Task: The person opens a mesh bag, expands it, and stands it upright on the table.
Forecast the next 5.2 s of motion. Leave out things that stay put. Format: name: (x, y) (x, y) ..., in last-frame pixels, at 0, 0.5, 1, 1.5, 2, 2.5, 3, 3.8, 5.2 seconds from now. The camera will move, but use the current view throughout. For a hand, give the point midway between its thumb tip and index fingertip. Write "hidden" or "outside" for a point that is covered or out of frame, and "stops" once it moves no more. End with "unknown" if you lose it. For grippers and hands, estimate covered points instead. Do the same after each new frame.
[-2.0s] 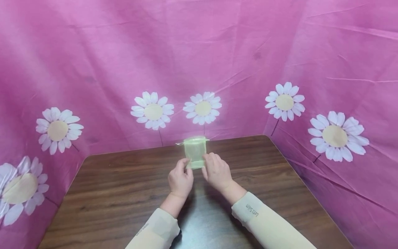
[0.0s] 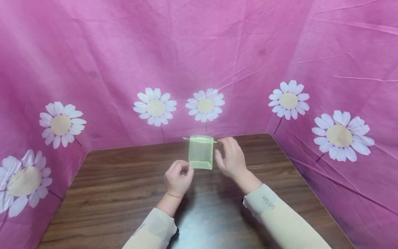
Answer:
light green mesh drawstring bag: (201, 153) (206, 162) (206, 159) (204, 168) (204, 171) (204, 170) (203, 161) (202, 158) (208, 166)
left hand: (192, 168) (195, 174) (194, 168) (198, 172) (197, 175) (196, 175) (193, 173) (206, 171) (196, 170)
right hand: (220, 147) (215, 150) (215, 154) (211, 167) (211, 171) (211, 167) (213, 158) (215, 151) (216, 164)

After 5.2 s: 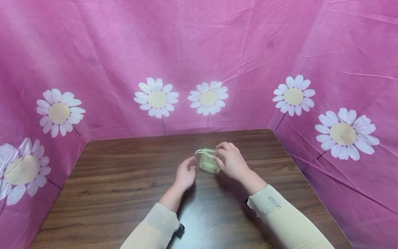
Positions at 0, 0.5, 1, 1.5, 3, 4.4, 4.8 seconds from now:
left hand: (197, 164) (200, 168) (200, 168) (202, 172) (203, 170) (201, 173) (211, 173)
right hand: (218, 159) (218, 163) (218, 167) (222, 162) (220, 167) (221, 163) (224, 156)

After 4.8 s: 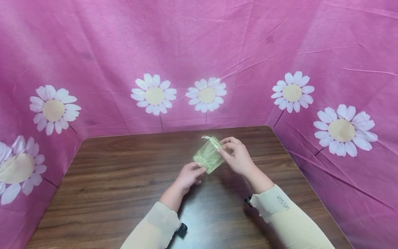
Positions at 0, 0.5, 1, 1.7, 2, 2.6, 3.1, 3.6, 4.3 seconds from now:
light green mesh drawstring bag: (209, 156) (208, 157) (210, 157) (209, 165) (209, 167) (209, 169) (210, 160) (210, 161) (211, 164)
left hand: (210, 170) (207, 172) (207, 171) (202, 169) (201, 170) (200, 171) (204, 171) (203, 168) (201, 169)
right hand: (223, 153) (225, 152) (224, 154) (218, 166) (216, 167) (216, 170) (221, 159) (224, 158) (221, 164)

